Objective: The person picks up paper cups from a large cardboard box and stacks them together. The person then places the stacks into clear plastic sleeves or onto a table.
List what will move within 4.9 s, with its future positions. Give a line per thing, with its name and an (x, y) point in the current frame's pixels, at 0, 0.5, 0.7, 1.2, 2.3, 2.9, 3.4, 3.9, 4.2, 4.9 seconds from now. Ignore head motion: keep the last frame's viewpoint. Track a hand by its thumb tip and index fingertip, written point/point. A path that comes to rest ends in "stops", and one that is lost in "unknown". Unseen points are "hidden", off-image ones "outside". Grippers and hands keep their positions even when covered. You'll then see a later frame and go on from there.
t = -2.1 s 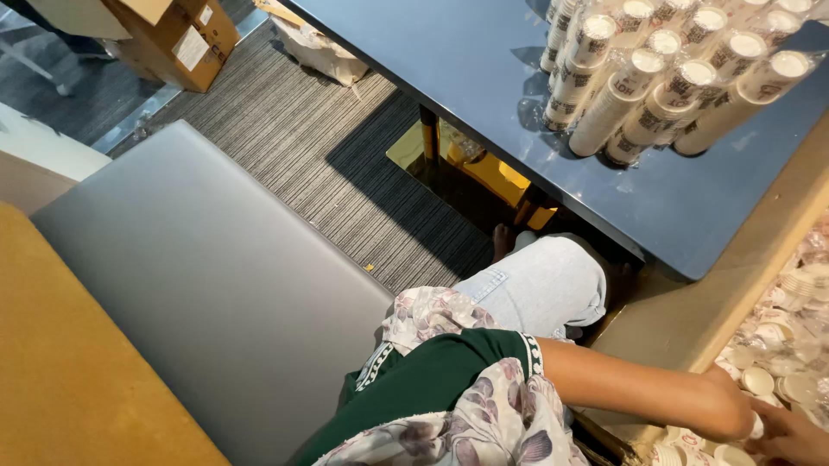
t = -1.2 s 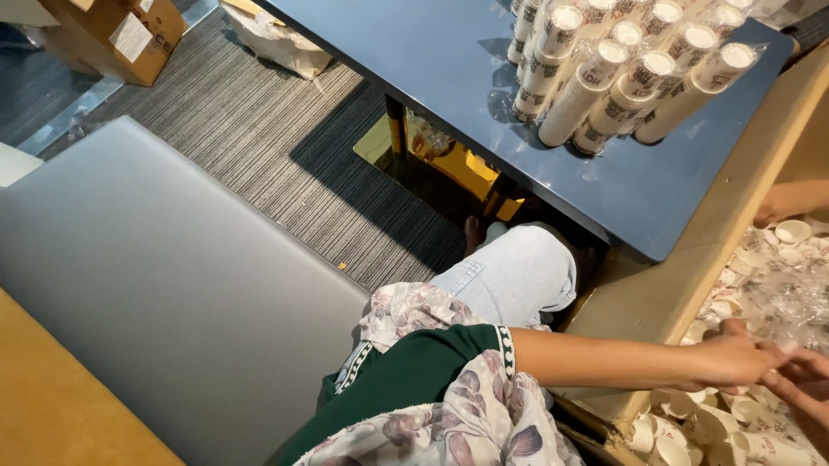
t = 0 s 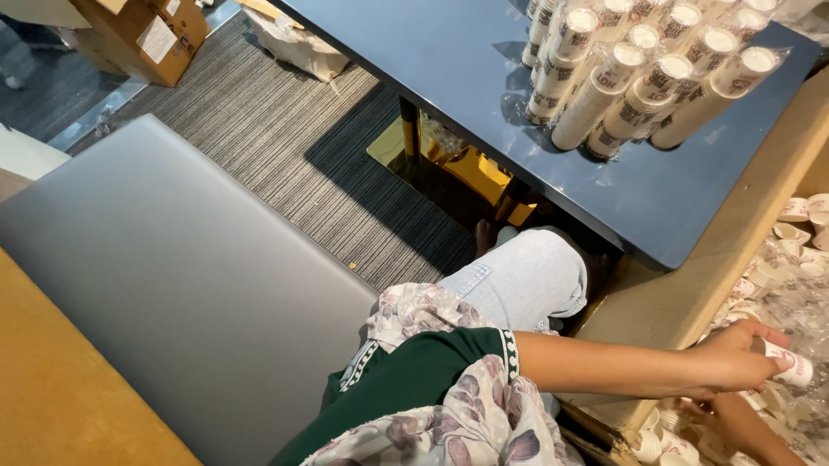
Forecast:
stack of white paper cups: (788, 364) (790, 365) (791, 360) (794, 365) (806, 381) (811, 383) (803, 355) (808, 308) (810, 353) (814, 342)
bunch of clear plastic sleeves: (800, 304) (800, 304) (800, 304) (800, 304) (800, 304) (800, 304) (800, 304) (800, 304) outside outside
left hand: (792, 361)/(785, 343) (794, 367)/(785, 351) (800, 370)/(791, 351) (806, 379)/(790, 356) (820, 387)/(782, 405) (810, 397)/(780, 375) (811, 367)/(792, 346) (813, 313)/(793, 298) (816, 348)/(798, 341) (818, 343)/(805, 336)
right hand: (686, 408)/(687, 393) (780, 387)/(794, 347) (793, 385)/(809, 341) (790, 390)/(804, 350) (795, 398)/(801, 348) (662, 434)/(654, 414) (751, 409)/(742, 384) outside (734, 320)/(763, 264) outside

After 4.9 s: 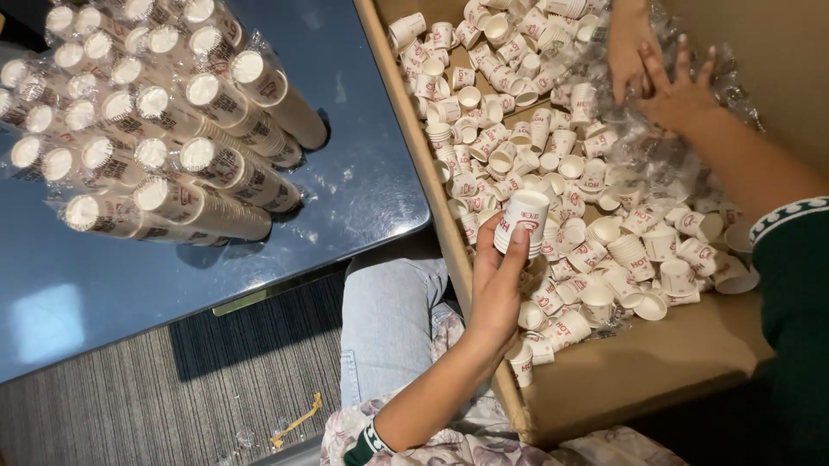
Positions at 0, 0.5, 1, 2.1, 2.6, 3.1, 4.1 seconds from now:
stack of white paper cups: (522, 223) (528, 227) (529, 224) (528, 226) (509, 221) (486, 203) (484, 201)
bunch of clear plastic sleeves: (661, 129) (655, 118) (651, 109) (594, 67) (543, 146) (618, 175) (758, 256)
left hand: (519, 231)/(519, 215) (526, 237)/(525, 219) (526, 236)/(524, 217) (530, 240)/(526, 220) (514, 231)/(508, 216) (486, 208)/(482, 192) (489, 206)/(483, 200)
right hand: (627, 111)/(624, 80) (639, 137)/(605, 93) (633, 129)/(623, 100) (577, 113)/(578, 108) (576, 145)/(575, 129) (606, 138)/(614, 123) (698, 197)/(713, 163)

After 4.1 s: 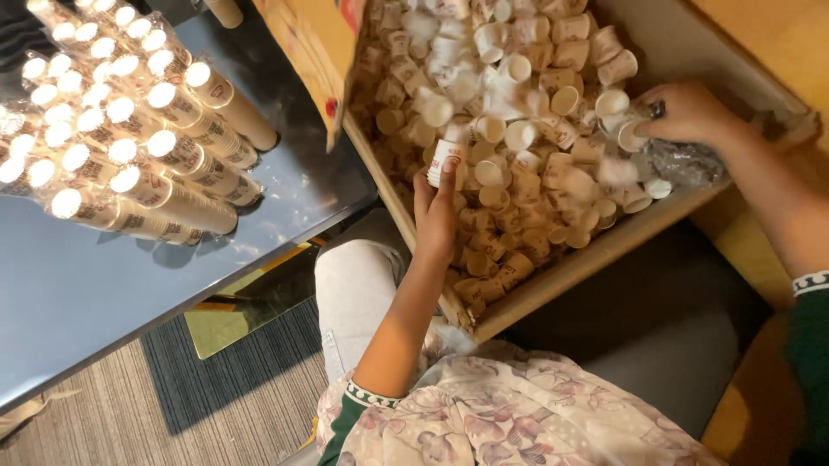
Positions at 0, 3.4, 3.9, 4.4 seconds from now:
stack of white paper cups: (447, 164) (509, 204) (507, 203) (500, 208)
bunch of clear plastic sleeves: (680, 153) hidden hidden (640, 44)
left hand: (449, 164)/(447, 167) (568, 239)/(536, 219) (562, 243)/(531, 220) (555, 246)/(523, 225)

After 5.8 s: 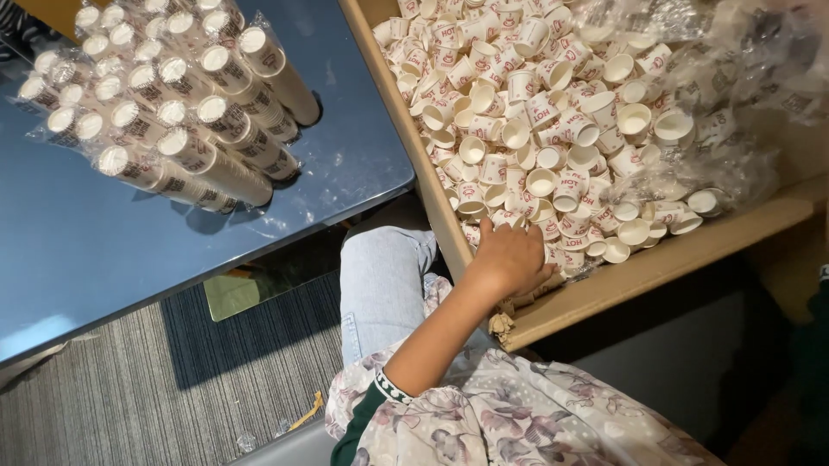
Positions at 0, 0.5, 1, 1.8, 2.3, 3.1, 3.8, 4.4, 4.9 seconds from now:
stack of white paper cups: (510, 220) (513, 223) (513, 225) (513, 219) (509, 217) (510, 217) (524, 174) (511, 162) (510, 168)
bunch of clear plastic sleeves: hidden hidden (732, 103) (704, 192) (703, 170) (701, 132) (681, 107) stops
white paper cup with red print: hidden hidden hidden hidden hidden hidden (572, 115) (519, 151) hidden
left hand: (555, 268)/(527, 244) (558, 272)/(531, 248) (559, 275)/(533, 247) (558, 267)/(532, 241) (556, 263)/(528, 240) (558, 260)/(529, 236) (535, 184)/(515, 161) (522, 172)/(507, 152) (517, 174)/(505, 157)

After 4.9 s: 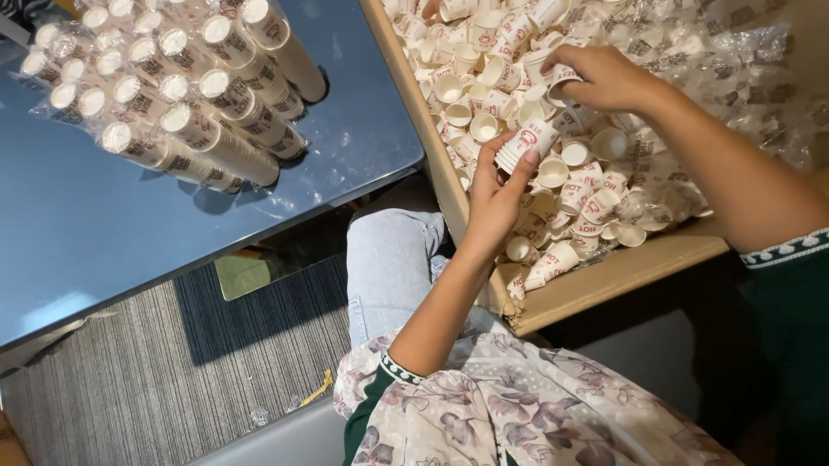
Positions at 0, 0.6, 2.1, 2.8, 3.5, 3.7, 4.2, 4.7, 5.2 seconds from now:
stack of white paper cups: (525, 148) (514, 138) (519, 136) (526, 138) (529, 142) (540, 146) (522, 145) (546, 149) (529, 145)
white paper cup with red print: (562, 83) (523, 123) hidden hidden hidden hidden hidden hidden hidden
white paper cup with red print: hidden hidden hidden hidden (535, 81) (542, 79) (523, 90) (553, 125) hidden
white paper cup with red print: hidden hidden hidden hidden hidden hidden hidden (576, 72) (529, 120)
left hand: (532, 154)/(520, 136) (518, 148)/(504, 129) (519, 144)/(519, 130) (533, 146)/(515, 123) (537, 151)/(526, 129) (548, 157)/(536, 133) (531, 148)/(516, 130) (550, 158)/(529, 117) (544, 156)/(519, 116)
right hand: (554, 100)/(542, 76) (540, 107)/(508, 88) (544, 137)/(539, 117) (564, 76)/(553, 8) (555, 83)/(564, 78) (557, 85)/(580, 78) (558, 117)/(531, 70) (588, 51)/(586, 46) (543, 90)/(531, 84)

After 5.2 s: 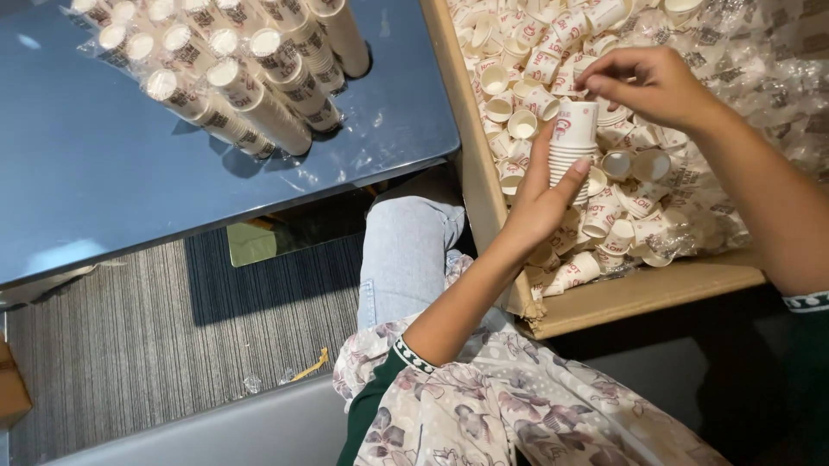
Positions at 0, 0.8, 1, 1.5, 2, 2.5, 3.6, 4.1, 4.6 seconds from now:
stack of white paper cups: (573, 149) (582, 151) (579, 152) (568, 158) (574, 156) (549, 142) (499, 203) (522, 203) (513, 190)
few nested paper cups: hidden (580, 79) (587, 68) (584, 81) (580, 81) (547, 109) hidden hidden hidden
white paper cup with red print: hidden hidden hidden hidden hidden hidden (584, 126) (597, 130) (525, 176)
left hand: (588, 161)/(566, 117) (592, 163)/(567, 119) (590, 165)/(565, 123) (584, 158)/(525, 115) (585, 158)/(550, 121) (554, 151)/(521, 106) (507, 227)/(486, 179) (528, 227)/(510, 176) (518, 227)/(487, 174)
right hand: (593, 94)/(581, 87) (572, 108)/(571, 65) (590, 83)/(593, 34) (616, 106)/(586, 62) (586, 114)/(571, 72) (587, 95)/(554, 68) (584, 117)/(572, 131) (592, 114)/(595, 131) (546, 138)/(526, 145)

